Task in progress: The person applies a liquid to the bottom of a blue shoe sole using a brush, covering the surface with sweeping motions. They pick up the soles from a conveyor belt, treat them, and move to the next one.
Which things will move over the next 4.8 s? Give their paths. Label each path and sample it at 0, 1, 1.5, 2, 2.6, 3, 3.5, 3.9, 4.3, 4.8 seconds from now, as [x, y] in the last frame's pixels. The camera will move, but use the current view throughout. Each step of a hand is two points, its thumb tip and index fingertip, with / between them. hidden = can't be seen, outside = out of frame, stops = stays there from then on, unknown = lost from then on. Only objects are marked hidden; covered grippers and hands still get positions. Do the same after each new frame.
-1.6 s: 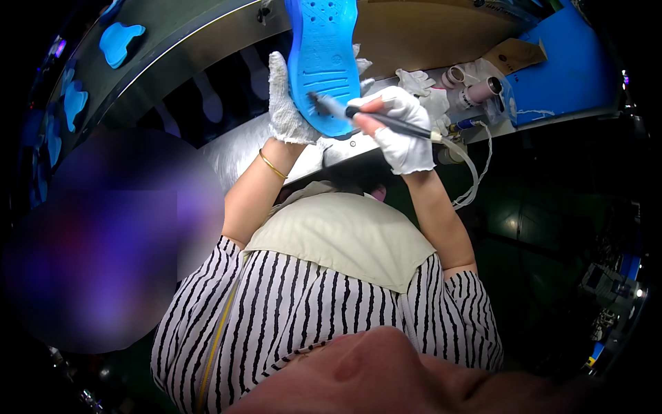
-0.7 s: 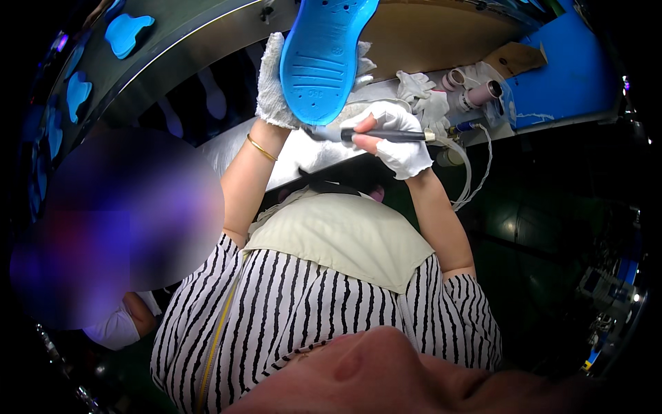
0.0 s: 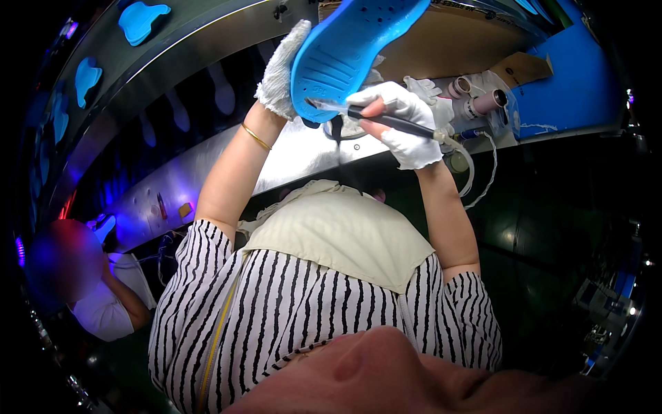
black glue brush with hose: [376, 118] [397, 113] [366, 125] [401, 69] [397, 63] [430, 58] [418, 79] [401, 81] [400, 90] [366, 88]
blue shoe sole: [346, 47] [367, 92] [343, 59] [346, 67] [341, 50] outside outside stops
blue shoe sole: [141, 22] [141, 22] [141, 22] [141, 22] [141, 22] [141, 22] [141, 22] [110, 54] [275, 153] [345, 126]
left hand: [297, 26]/[339, 37] [363, 58]/[364, 74] [303, 46]/[355, 52] [309, 55]/[354, 59] [310, 33]/[343, 39] outside outside [76, 86]/[85, 64] [219, 45]/[278, 51] [284, 72]/[337, 63]
right hand: [361, 127]/[365, 118] [392, 125]/[392, 119] [348, 132]/[348, 121] [382, 65]/[387, 60] [382, 68]/[387, 57] [410, 60]/[414, 53] [399, 85]/[406, 73] [388, 87]/[397, 72] [389, 90]/[402, 76] [347, 83]/[358, 74]

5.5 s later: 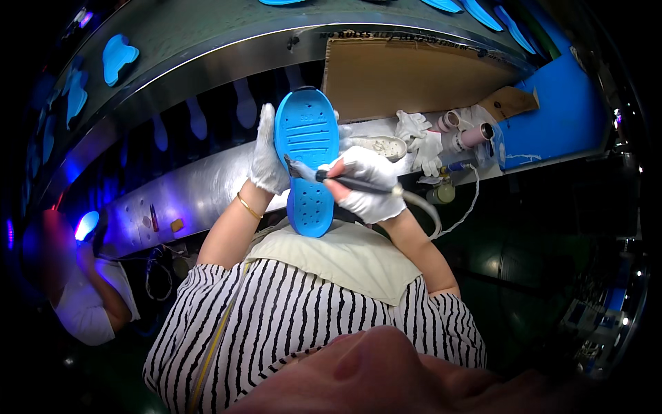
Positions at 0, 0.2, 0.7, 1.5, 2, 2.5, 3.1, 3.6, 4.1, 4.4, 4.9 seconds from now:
black glue brush with hose: [339, 179] [362, 171] [339, 177] [351, 169] [343, 159] [375, 150] [367, 132] [357, 156] [379, 139] [368, 149] [356, 161]
blue shoe sole: [308, 160] [320, 160] [292, 108] [322, 91] [325, 114] [311, 88] [336, 151] [324, 131] [328, 101] [319, 79] [309, 70]
left hand: [262, 104]/[326, 106] [281, 138]/[330, 141] [237, 112]/[321, 89] [272, 110]/[335, 78] [333, 87]/[332, 96] [299, 66]/[322, 77] [309, 117]/[346, 122] [289, 99]/[336, 97] [275, 98]/[342, 91] [265, 88]/[334, 74] [259, 77]/[328, 62]
right hand: [328, 186]/[334, 176] [351, 173]/[355, 168] [330, 181]/[331, 175] [342, 183]/[345, 172] [336, 173]/[337, 166] [364, 162]/[367, 155] [353, 130]/[362, 123] [345, 155]/[351, 137] [362, 141]/[369, 132] [357, 152]/[361, 146] [346, 166]/[350, 157]

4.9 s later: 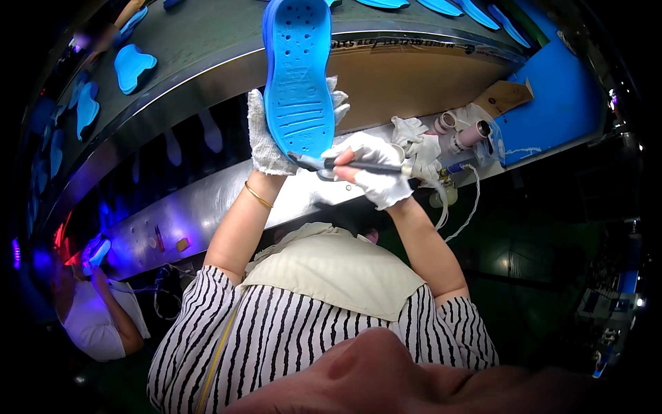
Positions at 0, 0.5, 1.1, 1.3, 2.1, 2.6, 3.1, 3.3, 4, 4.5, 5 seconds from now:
black glue brush with hose: [350, 165] [359, 172] [350, 156] [369, 156] [357, 156] [366, 133] [373, 117] [371, 113] [378, 124] [363, 131] [362, 133]
blue shoe sole: [299, 81] [315, 76] [348, 115] [348, 124] [317, 105] [328, 127] [321, 130] [324, 129] [227, 16] [204, 20] [204, 20]
blue shoe sole: [133, 66] [133, 66] [133, 66] [133, 66] [133, 66] [133, 66] [133, 66] [133, 66] [133, 66] [133, 57] [150, 150]
left hand: [248, 90]/[315, 70] [260, 74]/[334, 74] [325, 92]/[337, 101] [334, 97]/[342, 113] [282, 99]/[332, 99] [292, 120]/[325, 120] [291, 119]/[334, 122] [291, 117]/[333, 121] [198, 25]/[246, 4] [161, 71]/[152, 58] [41, 180]/[68, 186]
right hand: [340, 171]/[343, 161] [352, 187]/[354, 176] [341, 173]/[339, 164] [355, 174]/[352, 166] [343, 160]/[345, 152] [346, 133]/[349, 127] [363, 110]/[366, 105] [355, 116]/[359, 107] [366, 131]/[369, 123] [351, 139]/[354, 130] [348, 133]/[356, 119]

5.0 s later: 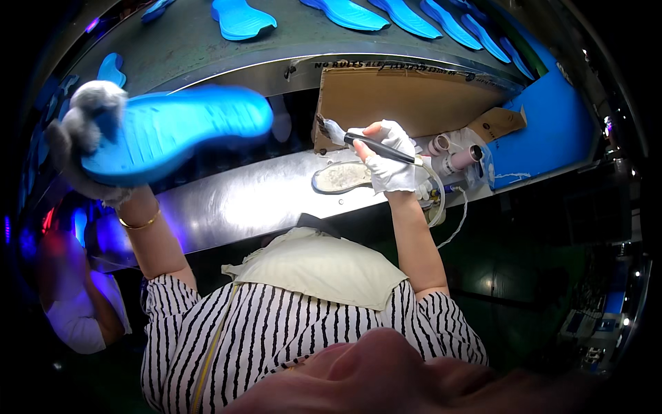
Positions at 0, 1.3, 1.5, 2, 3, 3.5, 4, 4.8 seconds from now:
black glue brush with hose: [368, 144] [345, 197] [362, 201] [338, 204] [336, 184] [349, 183] [379, 159] [348, 178]
blue shoe sole: [176, 129] [320, 181] [324, 188] [299, 141] [323, 136] [317, 147] [284, 128] [327, 161]
left hand: [64, 133]/[92, 146] [283, 126]/[324, 134] [291, 158]/[328, 168] [251, 130]/[326, 122] [316, 113]/[329, 118] [327, 112]/[328, 120] [262, 102]/[297, 105] [297, 129]/[334, 133]
right hand: [356, 143]/[365, 131] [333, 197]/[340, 193] [345, 208]/[350, 200] [329, 207]/[334, 197] [331, 195]/[330, 188] [342, 190]/[340, 185] [367, 164]/[373, 156] [339, 174]/[347, 150]

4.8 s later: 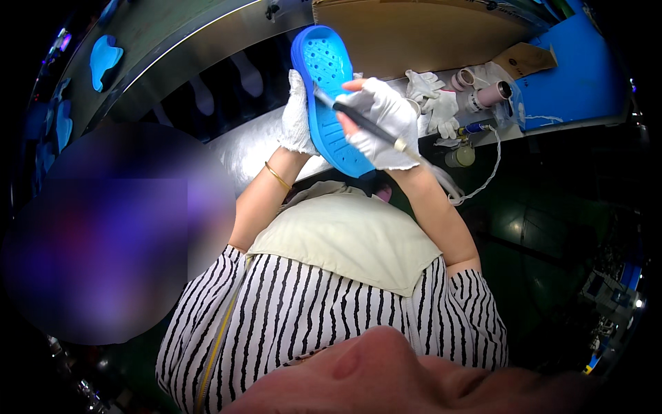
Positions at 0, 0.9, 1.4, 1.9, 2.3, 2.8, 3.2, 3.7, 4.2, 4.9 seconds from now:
black glue brush with hose: [357, 118] [366, 121] [358, 130] [364, 153] [350, 131] [374, 123] [398, 117] [374, 123] [388, 101] [393, 81]
blue shoe sole: [329, 101] [310, 58] [303, 52] [303, 48] [339, 58] [352, 95] [348, 82] [330, 79] [349, 95] [333, 85]
left hand: [290, 70]/[337, 68] [253, 65]/[326, 41] [243, 58]/[314, 30] [251, 43]/[319, 31] [292, 35]/[326, 46] [334, 62]/[346, 75] [309, 53]/[338, 69] [290, 72]/[342, 68] [308, 84]/[348, 81] [300, 79]/[330, 68]
right hand: [346, 114]/[351, 85] [350, 128]/[355, 118] [346, 135]/[351, 124] [353, 160]/[356, 150] [337, 142]/[336, 134] [361, 138]/[358, 131] [384, 128]/[385, 120] [351, 126]/[355, 119] [361, 96]/[370, 93] [384, 87]/[385, 78]

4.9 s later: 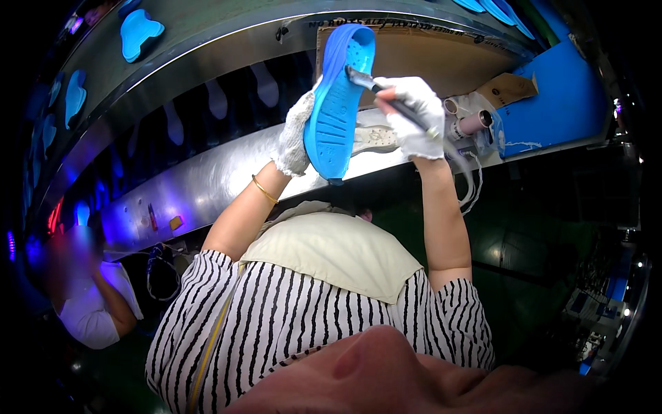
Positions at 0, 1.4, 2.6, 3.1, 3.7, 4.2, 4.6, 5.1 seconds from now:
black glue brush with hose: [391, 99] [381, 119] [352, 149] [374, 164] [349, 160] [352, 145] [345, 142] [355, 148]
blue shoe sole: [338, 101] [233, 5] [233, 5] hidden hidden hidden hidden hidden
blue shoe sole: [140, 33] [128, 65] [329, 150] [332, 155] [288, 93] [295, 76] [336, 82] [323, 103]
left hand: [312, 92]/[336, 87] [71, 97]/[86, 83] [283, 102]/[331, 101] [288, 128]/[336, 134] [240, 99]/[325, 76] [239, 89]/[321, 55] [309, 78]/[337, 76] [335, 73]/[333, 86]
right hand: [383, 104]/[385, 96] [366, 122]/[370, 109] [339, 145]/[346, 133] [360, 167]/[364, 163] [336, 168]/[338, 159] [341, 155]/[345, 144] [340, 156]/[340, 148] [347, 160]/[345, 152]

